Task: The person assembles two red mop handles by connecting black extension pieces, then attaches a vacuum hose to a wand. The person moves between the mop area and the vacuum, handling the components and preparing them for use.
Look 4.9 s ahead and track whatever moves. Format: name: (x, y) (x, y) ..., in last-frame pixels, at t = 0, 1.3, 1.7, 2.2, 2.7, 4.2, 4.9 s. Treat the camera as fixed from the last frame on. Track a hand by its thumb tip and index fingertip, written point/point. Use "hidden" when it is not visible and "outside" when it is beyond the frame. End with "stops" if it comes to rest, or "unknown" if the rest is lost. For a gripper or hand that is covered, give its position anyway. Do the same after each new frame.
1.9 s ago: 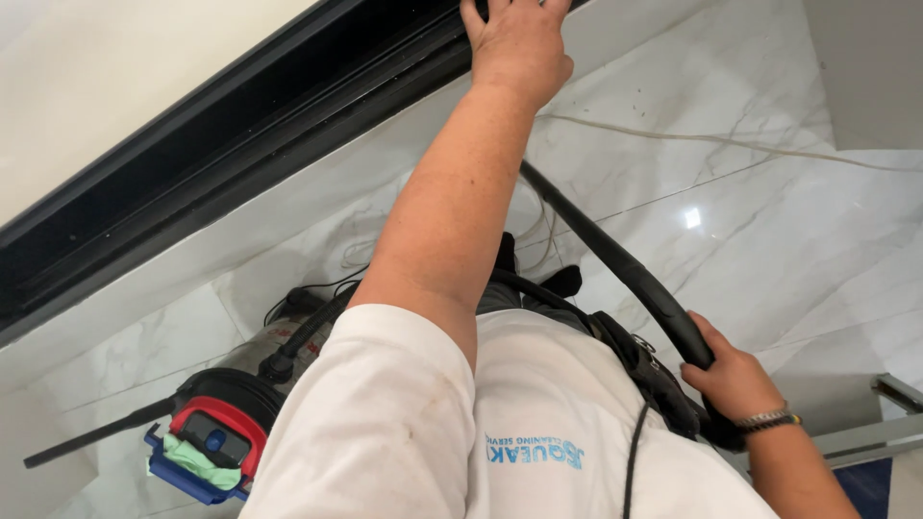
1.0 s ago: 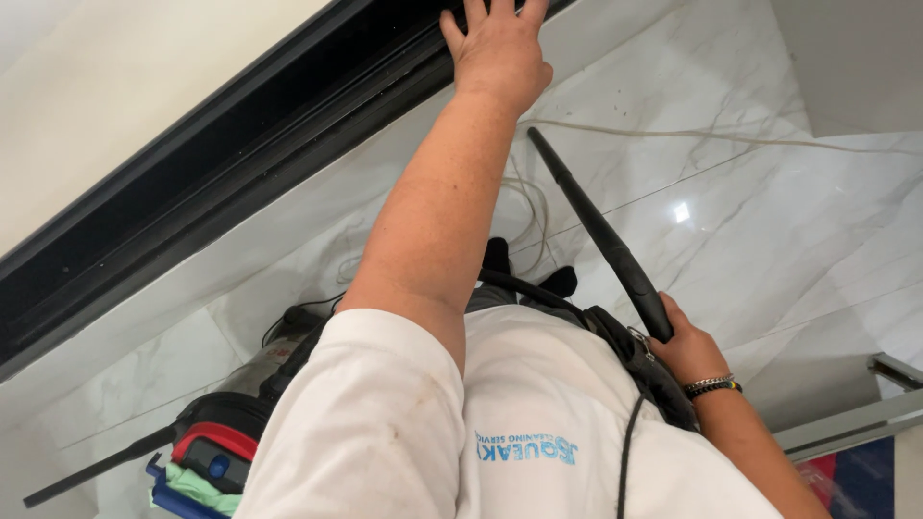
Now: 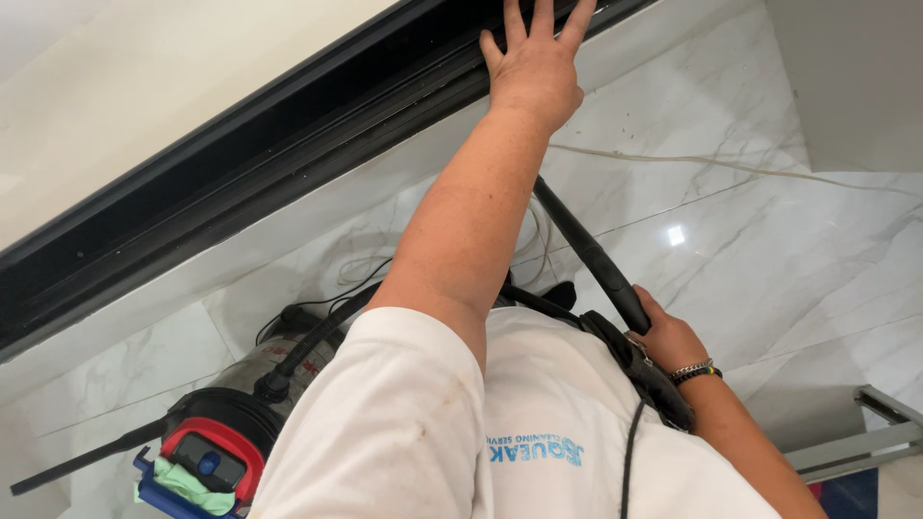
black vacuum wand with hose: (588, 251) (627, 235) (698, 242) (762, 260) (789, 244) (867, 117) (918, 64)
left hand: (545, 89)/outside (549, 90)/outside (557, 98)/outside (551, 94)/outside (576, 39)/outside (634, 55)/outside (631, 63)/outside
right hand: (630, 335)/(639, 285) (664, 314)/(680, 264) (739, 348)/(763, 302) (813, 367)/(829, 320) (832, 343)/(851, 298) (877, 218)/(911, 179) (898, 156)/outside

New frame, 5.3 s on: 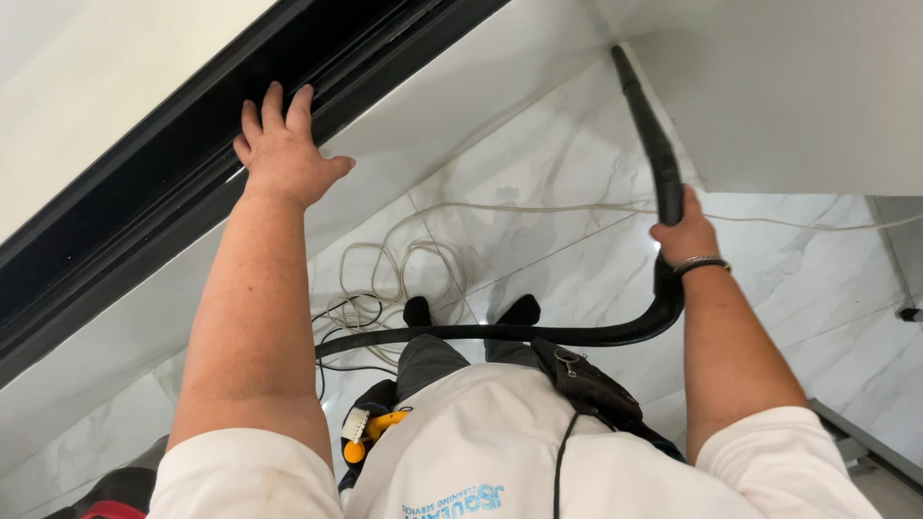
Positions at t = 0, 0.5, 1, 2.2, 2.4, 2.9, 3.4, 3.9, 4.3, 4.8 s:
black vacuum wand with hose: (656, 144) (673, 212) (690, 241) (674, 291) (669, 243) (619, 257) (586, 192) (491, 296) (515, 346) (554, 354)
right hand: (656, 231)/(691, 183) (687, 311)/(719, 268) (707, 350)/(735, 308) (676, 396)/(703, 355) (655, 329)/(693, 295) (632, 355)/(661, 308) (602, 283)/(630, 237) (524, 390)/(537, 336) (539, 451)/(559, 395) (617, 466)/(625, 407)

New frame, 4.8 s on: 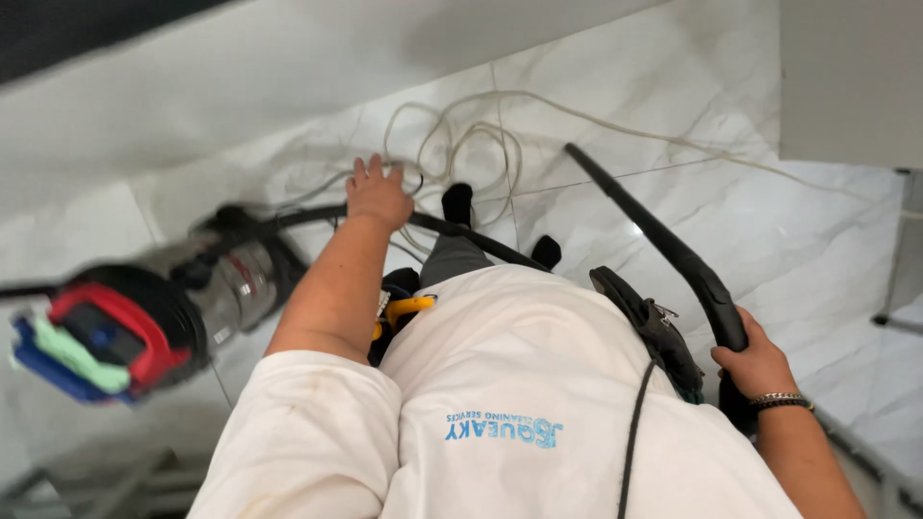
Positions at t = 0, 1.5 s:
black vacuum wand with hose: (666, 242) (538, 242)
left hand: (409, 206)/(401, 171) (369, 312)/(347, 286)
right hand: (712, 354)/(728, 306) (629, 308)/(609, 253)

